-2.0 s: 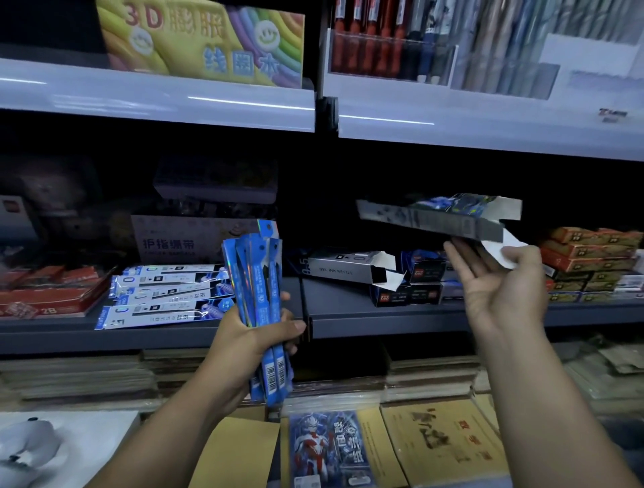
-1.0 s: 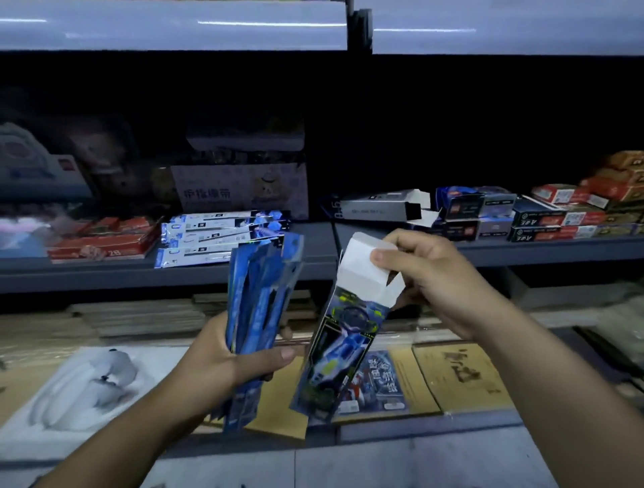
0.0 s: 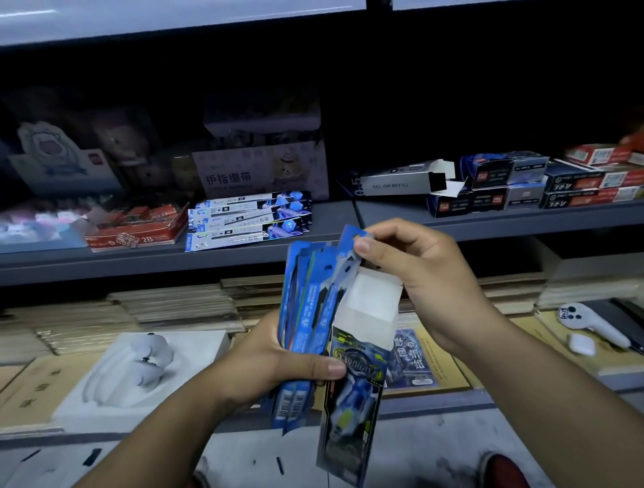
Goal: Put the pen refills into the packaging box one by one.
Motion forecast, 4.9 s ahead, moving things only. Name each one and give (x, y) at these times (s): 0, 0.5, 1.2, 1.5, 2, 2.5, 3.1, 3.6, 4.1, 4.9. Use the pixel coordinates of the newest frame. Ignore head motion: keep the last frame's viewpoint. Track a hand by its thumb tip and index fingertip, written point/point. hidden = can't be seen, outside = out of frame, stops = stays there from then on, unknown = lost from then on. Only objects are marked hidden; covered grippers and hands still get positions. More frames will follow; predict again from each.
holographic blue refill box: (355, 392) (341, 402) (334, 389) (320, 341) (325, 348) (323, 355) (321, 356) (317, 358) (331, 336) (314, 345)
bundle of blue refill packets: (305, 327) (302, 326) (302, 326) (281, 306) (295, 309) (303, 310) (306, 310) (304, 313) (314, 304) (291, 303)
holographic pen refill packet: (329, 302) (335, 286) (405, 240) (427, 234) (368, 288) (338, 309) hidden hidden hidden hidden
holographic pen refill packet: hidden hidden hidden hidden hidden hidden (330, 305) (342, 291) (368, 274) (396, 249)
left hand: (345, 378)/(350, 332) (340, 374)/(345, 335) (336, 361)/(330, 336) (317, 324)/(302, 299) (327, 334)/(310, 311) (331, 337)/(317, 307) (329, 338)/(315, 303) (328, 337)/(312, 297) (325, 331)/(313, 296) (313, 326)/(303, 303)
right hand: (358, 246)/(357, 250) (360, 258)/(360, 245) (432, 197)/(438, 188) (439, 211)/(428, 187) (388, 257)/(360, 230) (343, 280)/(339, 267) (348, 271)/(351, 290) (381, 239)/(383, 253) (367, 263)/(360, 264) (405, 230)/(388, 228)

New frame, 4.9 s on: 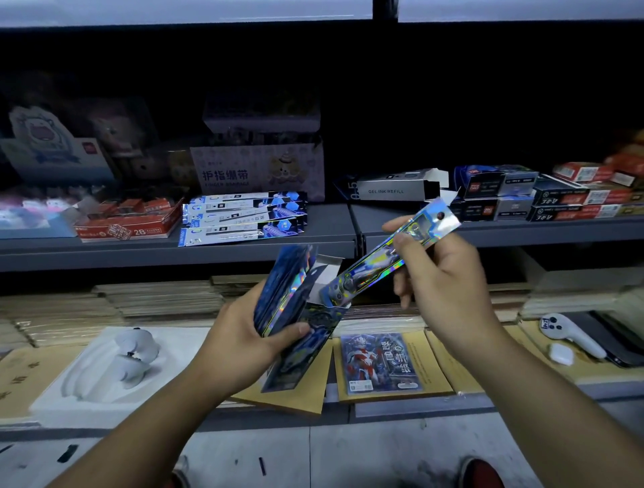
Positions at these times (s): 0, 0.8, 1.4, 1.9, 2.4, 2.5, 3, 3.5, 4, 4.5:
holographic blue refill box: (305, 344) (307, 358) (302, 359) (302, 369) (311, 369) (307, 369) (289, 356) (288, 351) (291, 354) (295, 339)
bundle of blue refill packets: (284, 302) (293, 310) (289, 308) (269, 302) (276, 302) (276, 300) (274, 295) (279, 295) (281, 299) (276, 296)
holographic pen refill packet: hidden hidden (370, 274) (372, 295) (351, 308) (348, 308) (405, 246) (405, 251) (369, 268) hidden
holographic pen refill packet: hidden hidden (343, 284) (330, 306) (321, 323) (317, 326) (320, 307) (324, 318) (335, 319) (329, 318)
left hand: (304, 326)/(296, 303) (315, 335)/(307, 299) (312, 329)/(304, 298) (302, 319)/(290, 311) (312, 324)/(298, 311) (310, 323)/(296, 305) (301, 317)/(286, 299) (299, 326)/(286, 306) stops
right hand: (399, 235)/(383, 233) (331, 286)/(332, 286) (398, 234)/(390, 235) (392, 245)/(383, 249) (367, 259)/(361, 265) (364, 260)/(357, 263) (409, 226)/(423, 196) (443, 224)/(434, 190) (404, 239)/(388, 211) (368, 253)/(373, 240)

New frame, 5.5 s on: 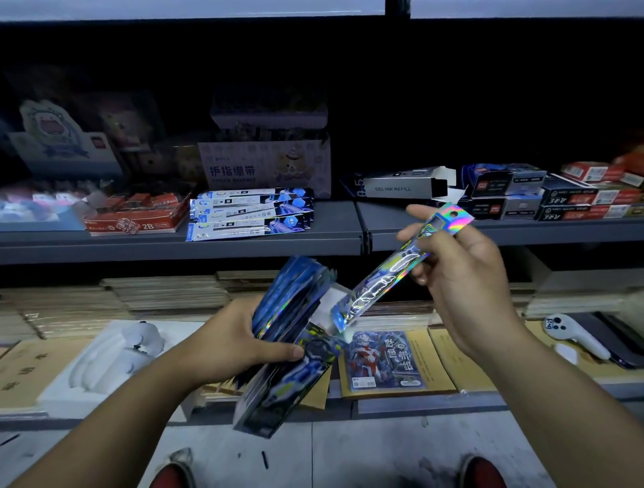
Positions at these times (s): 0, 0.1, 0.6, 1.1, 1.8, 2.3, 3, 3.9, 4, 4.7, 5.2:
holographic blue refill box: (292, 377) (293, 378) (294, 384) (301, 369) (301, 439) (315, 425) (324, 407) (308, 392) stops
bundle of blue refill packets: (287, 312) (287, 312) (281, 313) (279, 304) (282, 355) (292, 345) (304, 343) (289, 329) (285, 327) (290, 334) (288, 331)
holographic pen refill packet: (399, 268) (395, 265) (381, 272) (346, 304) hidden hidden hidden hidden hidden hidden hidden
holographic pen refill packet: hidden hidden hidden hidden hidden hidden (338, 329) (407, 265) (399, 273) (383, 282) (390, 272)
left hand: (307, 350)/(295, 332) (307, 350)/(294, 333) (304, 355)/(290, 340) (306, 347)/(296, 325) (303, 408)/(296, 382) (318, 392)/(312, 364) (337, 385)/(319, 354) (314, 368)/(295, 352) (310, 364)/(290, 349) (312, 373)/(300, 347) (311, 370)/(298, 346)
right hand: (420, 241)/(406, 215) (417, 240)/(401, 219) (415, 237)/(395, 214) (356, 286)/(336, 270) (340, 345)/(341, 327) (333, 330)/(339, 326) (348, 300)/(362, 322) (455, 233)/(452, 242) (451, 237)/(448, 249) (413, 255)/(416, 260) (425, 249)/(430, 254)

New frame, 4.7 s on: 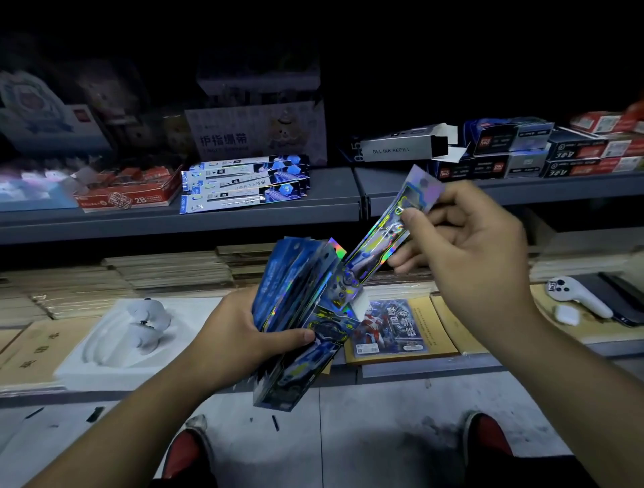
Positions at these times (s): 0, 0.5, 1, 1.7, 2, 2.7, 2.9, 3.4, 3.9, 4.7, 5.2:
holographic blue refill box: (306, 357) (305, 356) (305, 352) (317, 356) (308, 357) (301, 345) (298, 345) (297, 345) (300, 347) (309, 356) (306, 359)
bundle of blue refill packets: (289, 299) (287, 297) (286, 294) (298, 299) (293, 299) (279, 291) (275, 288) (278, 293) (280, 291) (297, 301) (294, 302)
holographic pen refill packet: (380, 241) (388, 231) hidden hidden hidden hidden hidden hidden hidden hidden hidden
holographic pen refill packet: hidden hidden hidden (333, 268) (371, 242) (389, 239) (397, 234) (372, 238) (364, 260) hidden hidden
left hand: (312, 335)/(300, 311) (311, 333)/(297, 310) (311, 331)/(296, 310) (326, 338)/(307, 312) (317, 334)/(296, 322) (305, 323)/(291, 304) (303, 319)/(288, 301) (306, 323)/(291, 301) (307, 321)/(290, 304) (321, 336)/(303, 312) (315, 340)/(295, 319)
right hand: (411, 212)/(414, 217) (424, 205)/(428, 208) (359, 259)/(366, 245) (366, 234)/(366, 251) (420, 202)/(418, 216) (447, 209)/(448, 212) (455, 207)/(454, 210) (428, 206)/(432, 221) (397, 229)/(410, 241) (343, 272)/(342, 279) (401, 221)/(402, 232)

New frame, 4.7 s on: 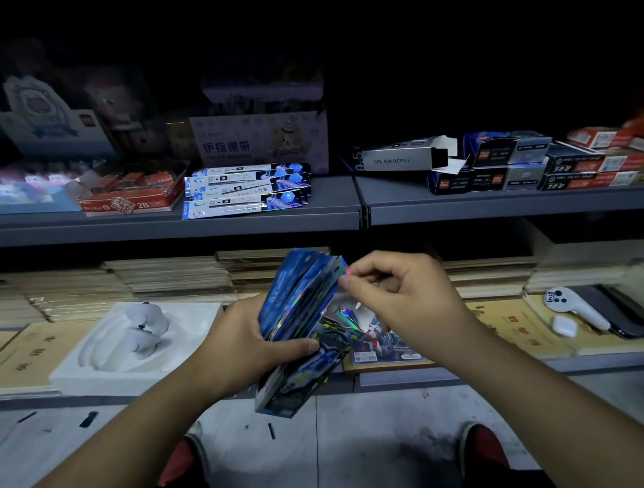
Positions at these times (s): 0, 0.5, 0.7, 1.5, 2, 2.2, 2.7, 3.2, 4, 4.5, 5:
holographic blue refill box: (308, 364) (304, 367) (303, 366) (293, 352) (297, 353) (301, 359) (306, 361) (299, 357) (298, 352) stops
bundle of blue refill packets: (297, 309) (294, 310) (295, 310) (275, 296) (278, 299) (286, 303) (293, 308) (285, 302) stops
holographic pen refill packet: hidden (360, 260) (365, 264) (388, 255) hidden hidden hidden hidden hidden hidden hidden
holographic pen refill packet: hidden hidden hidden hidden hidden hidden (330, 285) (377, 252) (395, 248) (385, 257) (324, 315)
left hand: (320, 345)/(303, 320) (314, 348)/(295, 327) (316, 347)/(297, 328) (298, 332)/(286, 308) (301, 335)/(292, 307) (308, 340)/(298, 311) (316, 343)/(298, 321) (305, 338)/(288, 321) (305, 332)/(290, 314) (304, 333)/(291, 313) (307, 336)/(296, 313)
right hand: (343, 281)/(342, 288) (401, 232)/(402, 243) (409, 234)/(411, 242) (426, 229)/(443, 230) (362, 279)/(368, 270) (340, 286)/(341, 289) (362, 255)/(366, 272) (441, 217)/(435, 228) (460, 213)/(456, 227) (438, 215)/(435, 234) (334, 312)/(345, 324)

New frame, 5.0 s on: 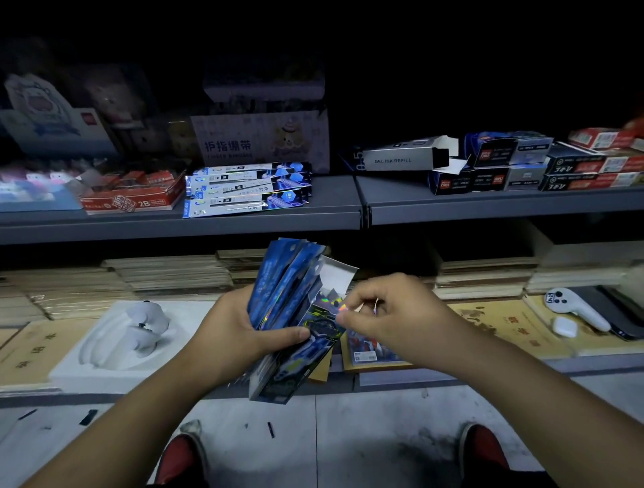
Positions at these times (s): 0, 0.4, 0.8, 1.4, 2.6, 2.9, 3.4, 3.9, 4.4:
holographic blue refill box: (301, 350) (300, 351) (307, 363) (309, 368) (297, 359) stops
bundle of blue refill packets: (282, 298) (283, 298) (295, 307) (300, 311) (286, 303) (278, 295) (285, 299) stops
holographic pen refill packet: hidden hidden hidden hidden (390, 260) (403, 252) (365, 276) (328, 302) (322, 313)
left hand: (307, 335)/(297, 312) (307, 336)/(297, 309) (318, 343)/(301, 321) (324, 352)/(309, 325) (306, 336)/(285, 324) (305, 329)/(287, 316) (312, 332)/(294, 317) stops
right hand: (335, 311)/(346, 323) (343, 306)/(339, 306) (349, 277)/(346, 262) (340, 299)/(350, 294) (430, 235)/(435, 217) (445, 227)/(451, 205) (376, 260)/(380, 230) (351, 275)/(352, 279) (338, 299)/(337, 302)

